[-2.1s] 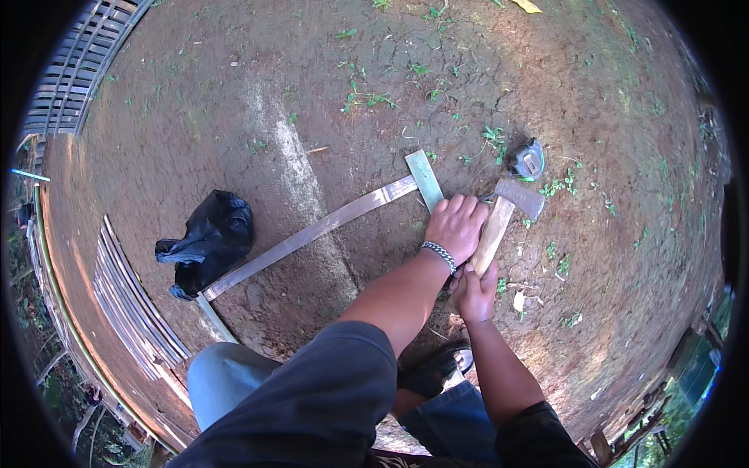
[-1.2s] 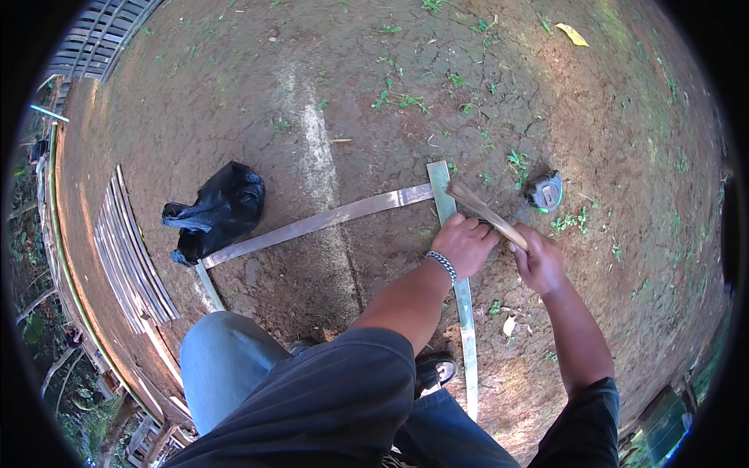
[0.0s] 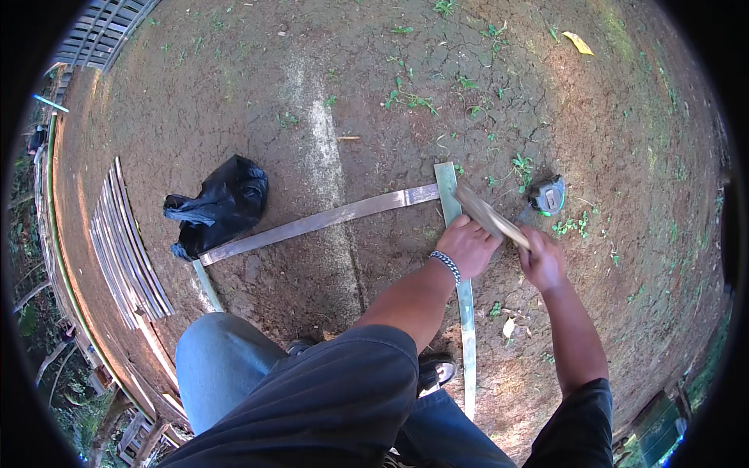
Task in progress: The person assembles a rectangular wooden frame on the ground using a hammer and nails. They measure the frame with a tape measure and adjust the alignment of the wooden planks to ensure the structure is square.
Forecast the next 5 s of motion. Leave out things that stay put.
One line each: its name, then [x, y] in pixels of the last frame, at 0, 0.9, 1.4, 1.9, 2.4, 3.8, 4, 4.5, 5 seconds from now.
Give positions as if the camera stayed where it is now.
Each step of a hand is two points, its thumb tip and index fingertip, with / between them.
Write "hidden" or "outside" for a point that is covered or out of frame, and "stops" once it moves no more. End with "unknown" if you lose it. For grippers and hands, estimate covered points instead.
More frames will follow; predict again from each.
hatchet with wooden handle: [489, 215] [521, 250] [493, 239] [474, 242] [486, 217] [493, 223] stops
green bamboo slat: [466, 291] [466, 291] [466, 291] [466, 291] [466, 291] [465, 278] [464, 274] [460, 269] [463, 288]
left hand: [489, 246]/[486, 245] [444, 260]/[459, 230] [440, 277]/[450, 222] [441, 272]/[443, 220] [441, 272]/[441, 221] [438, 266]/[447, 217] [433, 206]/[431, 158] [434, 210]/[441, 163] [452, 220]/[439, 158]
right hand: [519, 244]/[520, 227] [473, 274]/[478, 274] [462, 280]/[473, 275] [519, 262]/[517, 250] [540, 230]/[533, 219] [453, 272]/[477, 267] stops

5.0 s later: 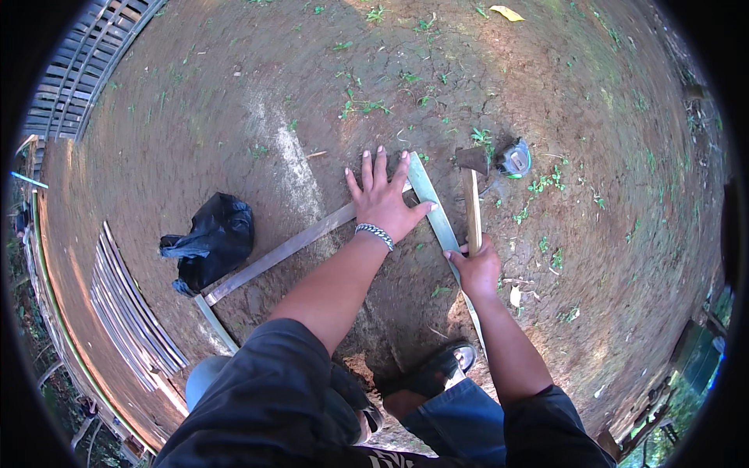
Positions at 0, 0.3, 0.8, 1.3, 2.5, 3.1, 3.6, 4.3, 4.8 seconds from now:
hatchet with wooden handle: [472, 195] [458, 217] [447, 206] [461, 208] [456, 199] [528, 227] [519, 235] stops
green bamboo slat: [459, 269] [464, 277] [464, 277] [464, 277] [464, 277] [464, 277] [427, 193] [457, 267] [456, 267]
right hand: [449, 254]/[470, 245] [469, 254]/[475, 234] [476, 247]/[479, 229] [480, 244]/[484, 222] [487, 235]/[493, 222] [516, 259]/[541, 238] [418, 200]/[432, 178] [426, 198]/[439, 177] [426, 198]/[439, 177]

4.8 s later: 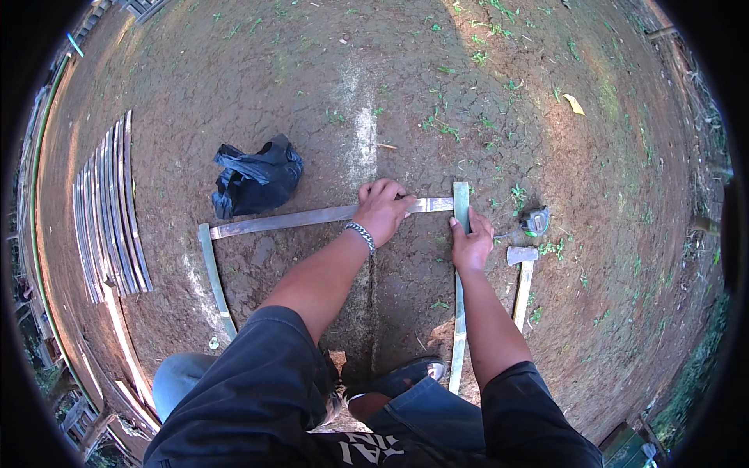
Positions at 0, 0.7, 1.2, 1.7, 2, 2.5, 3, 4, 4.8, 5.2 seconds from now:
green bamboo slat: [459, 289] [459, 290] [460, 291] [460, 291] [460, 291] [461, 293] [474, 276] [458, 282] stops
green bamboo slat: [224, 311] [224, 311] [224, 311] [224, 311] [224, 311] [224, 311] [224, 311] [213, 233] [226, 277] [228, 287]
left hand: [404, 214]/[414, 202] [402, 213]/[413, 201] [403, 213]/[413, 199] [403, 211]/[413, 200] [404, 212]/[413, 201] [408, 216]/[414, 199] [250, 324]/[249, 302] [224, 242]/[206, 223] [221, 236]/[206, 220] [223, 232]/[207, 216]
right hand: [453, 223]/[470, 210] [453, 223]/[470, 210] [453, 223]/[470, 210] [455, 223]/[471, 210] [454, 222]/[471, 211] [456, 221]/[473, 209] [462, 220]/[487, 200] [397, 311]/[393, 278] [393, 301]/[394, 270] [390, 302]/[391, 272]

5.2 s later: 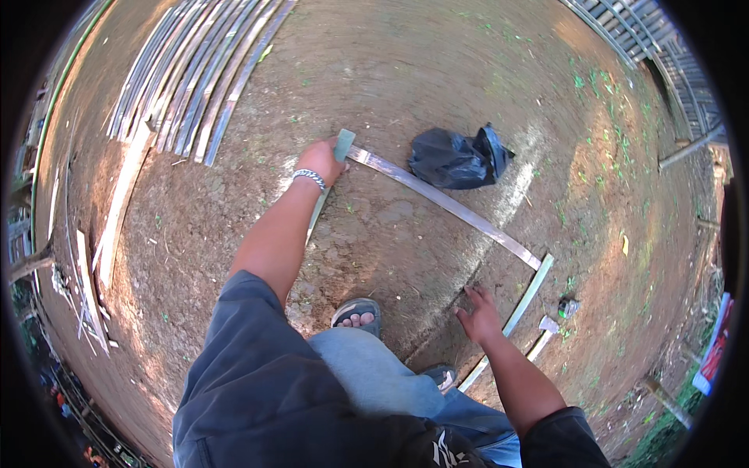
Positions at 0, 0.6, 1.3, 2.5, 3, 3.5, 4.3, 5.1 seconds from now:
green and grey tape measure: [568, 308] [568, 308] [568, 308] [568, 308] [568, 308] [569, 307] [479, 308] [403, 330]
green bamboo slat: [314, 219] [299, 228] [301, 234] [302, 231] [300, 221] [305, 228] stops
left hand: [345, 166]/[334, 139] [330, 170]/[321, 143] [337, 170]/[325, 142] [336, 168]/[325, 145] [328, 166]/[315, 141] [302, 181]/[296, 155] [420, 328]/[450, 282] [404, 352]/[409, 319]
right hand: [458, 311]/[469, 288] [467, 309]/[477, 289] [470, 303]/[482, 286] [469, 300]/[482, 286] [466, 300]/[477, 284] [562, 309]/[572, 313] [463, 304]/[476, 294] [404, 325]/[400, 326]

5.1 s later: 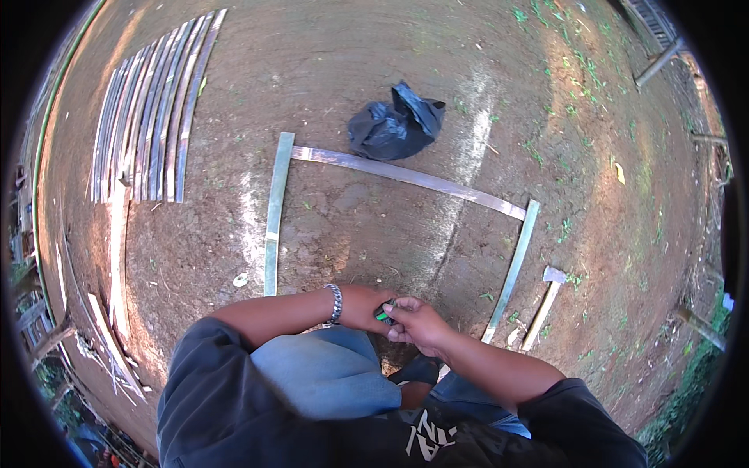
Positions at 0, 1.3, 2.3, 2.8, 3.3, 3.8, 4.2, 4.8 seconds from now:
green and grey tape measure: [385, 312] [235, 178] [259, 160] [256, 162] [256, 162] [253, 164] [258, 216] [386, 281]
left hand: [391, 334]/[395, 300] [227, 188]/[242, 167] [254, 164]/[268, 156] [250, 167]/[268, 156] [249, 166]/[268, 157] [248, 167]/[266, 157] [256, 222]/[270, 202] [377, 304]/[383, 270]
right hand: [387, 307]/[387, 308] [536, 227]/[534, 227] [542, 222]/[539, 221] [539, 221]/[536, 223] [539, 222]/[536, 221] [538, 222]/[535, 221] [562, 234]/[561, 231] [404, 278]/[405, 274]

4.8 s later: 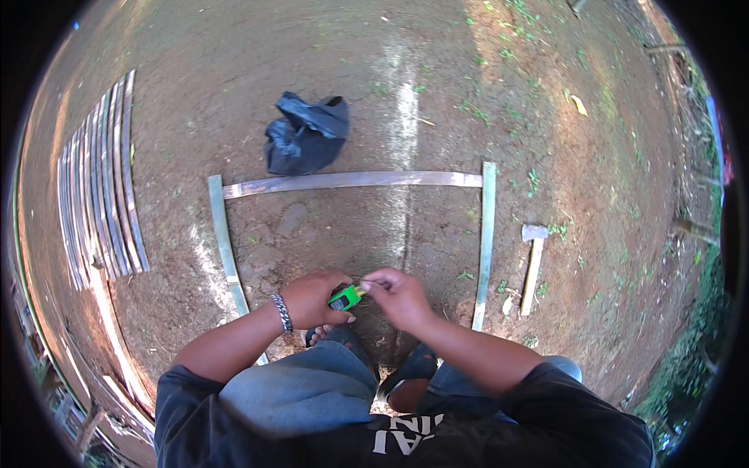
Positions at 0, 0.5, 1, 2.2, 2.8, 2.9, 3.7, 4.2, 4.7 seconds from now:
hatchet with wooden handle: [534, 262] [534, 262] [534, 262] [534, 262] [534, 251] [538, 254] [547, 252] [258, 154] [154, 186]
green and grey tape measure: [344, 298] [442, 272] [528, 207] [521, 200] stops
green bamboo slat: [228, 267] [228, 267] [228, 267] [228, 267] [228, 267] [228, 267] [228, 267] [228, 267] [237, 280]
left hand: [347, 320]/[345, 283] [373, 304]/[378, 265] [308, 221]/[302, 203] [294, 143]/[290, 146] [280, 132]/[278, 127] [283, 133]/[280, 127] [200, 237]/[204, 240] [261, 255]/[267, 246] [226, 215]/[214, 207]
right hand: [367, 286]/[368, 280] [405, 289]/[424, 250] [515, 218]/[536, 187] [494, 261]/[511, 241] [523, 269]/[541, 258] [524, 274]/[540, 263] [543, 264]/[552, 264] [418, 176]/[423, 173] [233, 188]/[242, 175]

